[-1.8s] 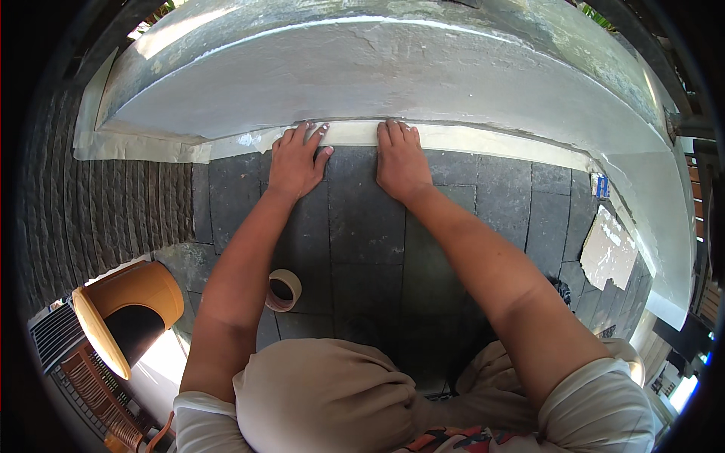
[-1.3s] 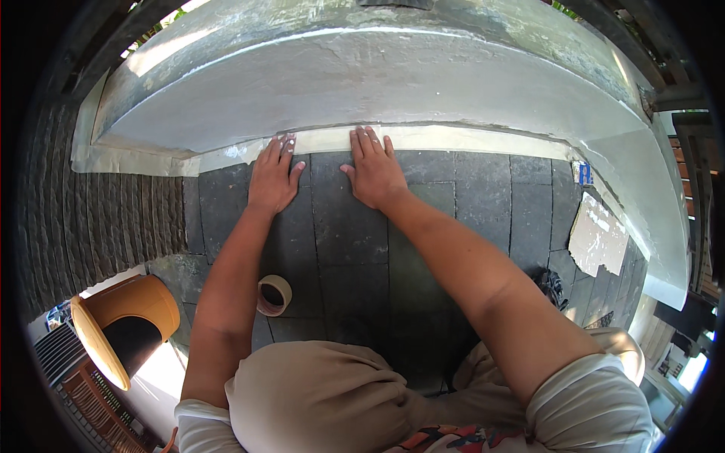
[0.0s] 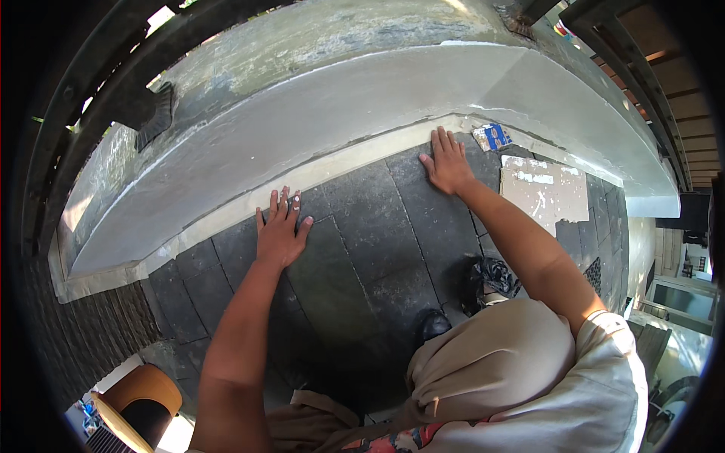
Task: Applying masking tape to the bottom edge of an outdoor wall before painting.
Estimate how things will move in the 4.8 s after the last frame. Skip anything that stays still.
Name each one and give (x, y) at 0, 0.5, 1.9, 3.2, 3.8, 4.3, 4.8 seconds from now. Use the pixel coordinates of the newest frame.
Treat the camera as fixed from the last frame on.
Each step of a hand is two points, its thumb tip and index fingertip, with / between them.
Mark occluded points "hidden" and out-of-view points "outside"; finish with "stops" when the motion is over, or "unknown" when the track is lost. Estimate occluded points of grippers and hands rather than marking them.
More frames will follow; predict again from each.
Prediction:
roll of masking tape: (226, 360) (226, 360) (226, 360) (226, 360) (226, 360) (226, 360) (209, 294)
left hand: (311, 221)/(294, 193) (321, 202)/(298, 177) (308, 197)/(283, 181) (330, 205)/(309, 179) (311, 210)/(301, 184) (241, 379)/(218, 369) (214, 308)/(200, 311)
right hand: (421, 159)/(434, 134) (425, 154)/(438, 130) (423, 152)/(440, 127) (397, 162)/(400, 136) (435, 146)/(449, 125) (441, 153)/(445, 133) (380, 255)/(369, 230)

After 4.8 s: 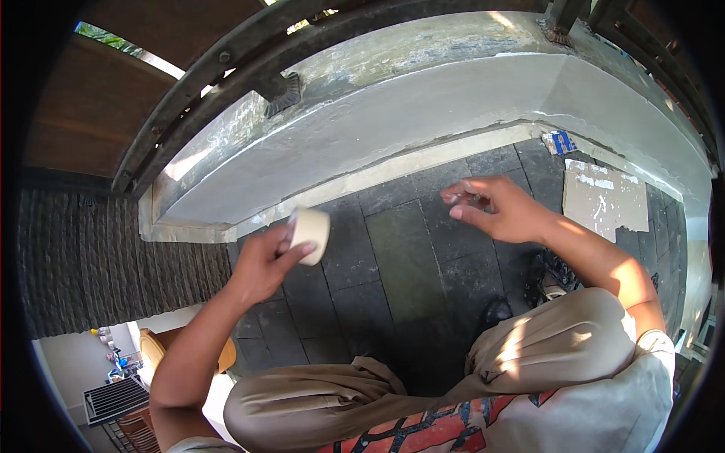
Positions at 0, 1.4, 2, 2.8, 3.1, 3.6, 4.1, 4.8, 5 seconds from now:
roll of masking tape: (307, 236) (413, 201) (404, 198) (426, 226) (426, 228) (431, 225) (423, 222) (429, 216) (436, 217)
left hand: (310, 245)/(295, 250) (425, 246)/(409, 239) (427, 237)/(409, 234) (449, 263)/(433, 256) (448, 265)/(433, 259) (454, 256)/(433, 253) (433, 251)/(415, 243) (441, 240)/(417, 220) (428, 246)/(407, 221)
right hand: (457, 216)/(450, 198) (448, 199)/(450, 192) (445, 197)/(446, 190) (463, 214)/(463, 214) (458, 218)/(455, 216) (469, 212)/(468, 205) (453, 209)/(449, 189) (450, 206)/(449, 200) (463, 193)/(465, 190)

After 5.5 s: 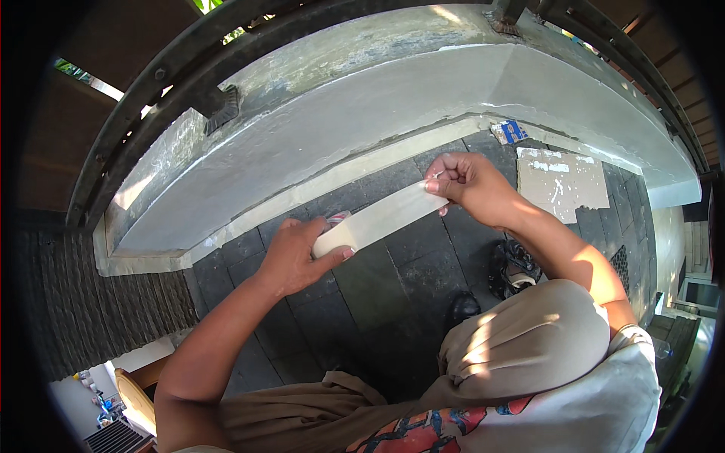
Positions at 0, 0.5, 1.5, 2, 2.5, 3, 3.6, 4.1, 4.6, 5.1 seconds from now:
roll of masking tape: (334, 238) (282, 259) (281, 225) (318, 243) (334, 236) (306, 240) (321, 295) (306, 316) stops
long strip of masking tape: (391, 212) (391, 213) (396, 161) (433, 236) (440, 246) (433, 256) (436, 216) (402, 229) (370, 236) (279, 277)
left hand: (346, 254)/(324, 241) (290, 267)/(270, 259) (293, 213)/(268, 222) (338, 248)/(318, 229) (368, 258)/(341, 230) (334, 209)/(319, 238) (332, 303)/(318, 299) (361, 228)/(356, 222) (293, 248)/(274, 241) (127, 351)/(105, 297)
right hand: (427, 187)/(425, 186) (497, 168)/(496, 169) (491, 119)/(494, 120) (529, 205)/(539, 208) (408, 234)/(412, 200) (387, 227)/(402, 230) (435, 200)/(428, 202) (406, 224)/(400, 210) (437, 222)/(435, 177) (340, 235)/(342, 205)

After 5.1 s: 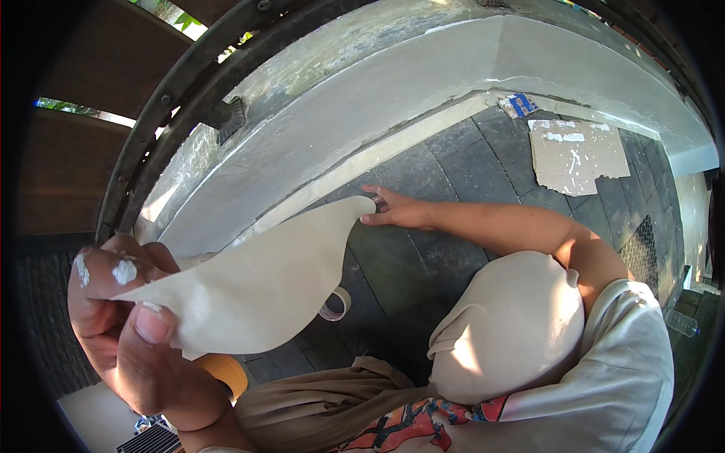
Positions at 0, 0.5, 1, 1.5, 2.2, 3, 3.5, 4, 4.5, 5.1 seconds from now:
long strip of masking tape: (297, 263) (375, 200) (405, 156) (401, 150) stops
left hand: (150, 315)/(136, 280) (272, 220)/(273, 224) (321, 196)/(317, 207) (314, 187)/(316, 195) (315, 188)/(313, 198) (316, 187)/(314, 201) (373, 191)/(360, 177) (375, 178)/(360, 163) (362, 174)/(348, 165) (357, 177)/(342, 168)
right hand: (362, 222)/(363, 193) (474, 171)/(472, 169) (493, 113)/(498, 113) (484, 101)/(486, 101) (480, 100)/(492, 102) (481, 100)/(494, 104) (404, 174)/(400, 151) (388, 174)/(382, 147) (414, 152)/(412, 129) (455, 131)/(455, 110)

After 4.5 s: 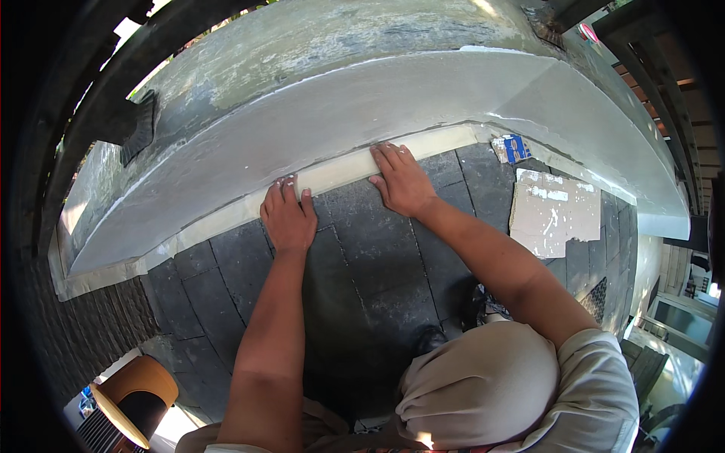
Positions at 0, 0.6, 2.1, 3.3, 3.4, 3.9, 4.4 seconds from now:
left hand: (305, 193)/(290, 178) (299, 195)/(282, 181) (285, 200)/(269, 184) (217, 238)/(210, 218) (215, 242)/(208, 221) (199, 248)/(189, 231) (299, 213)/(283, 185)
right hand: (373, 177)/(376, 147) (427, 160)/(433, 134) (433, 153)/(447, 129) (454, 143)/(468, 122) (456, 143)/(470, 123) (453, 143)/(467, 122) (443, 152)/(457, 132)

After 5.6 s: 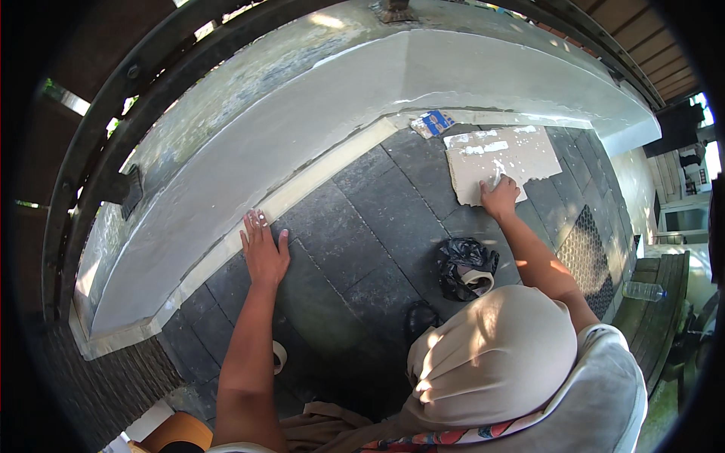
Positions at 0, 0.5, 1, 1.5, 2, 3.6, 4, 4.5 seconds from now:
small paint-spattered cardboard piece: (485, 166) (474, 166) (401, 229) (360, 244) (248, 258) (219, 285) stops
long paint-spattered cardboard sheet: (532, 154) (532, 154) (532, 154) (495, 154) (405, 180) (346, 221) stops
left hand: (283, 230)/(259, 211) (308, 231)/(293, 212) (372, 235)/(372, 232) (329, 250)/(326, 246) (218, 269)/(219, 265) (269, 271)/(255, 261) (293, 236)/(271, 222) (292, 243)/(268, 226)
right hand: (480, 185)/(503, 176) (492, 181)/(517, 183) (460, 200)/(460, 215) (497, 174)/(505, 184) (408, 221)/(409, 211) (377, 139)/(383, 121) (382, 138)/(386, 121) (413, 134)/(424, 119)

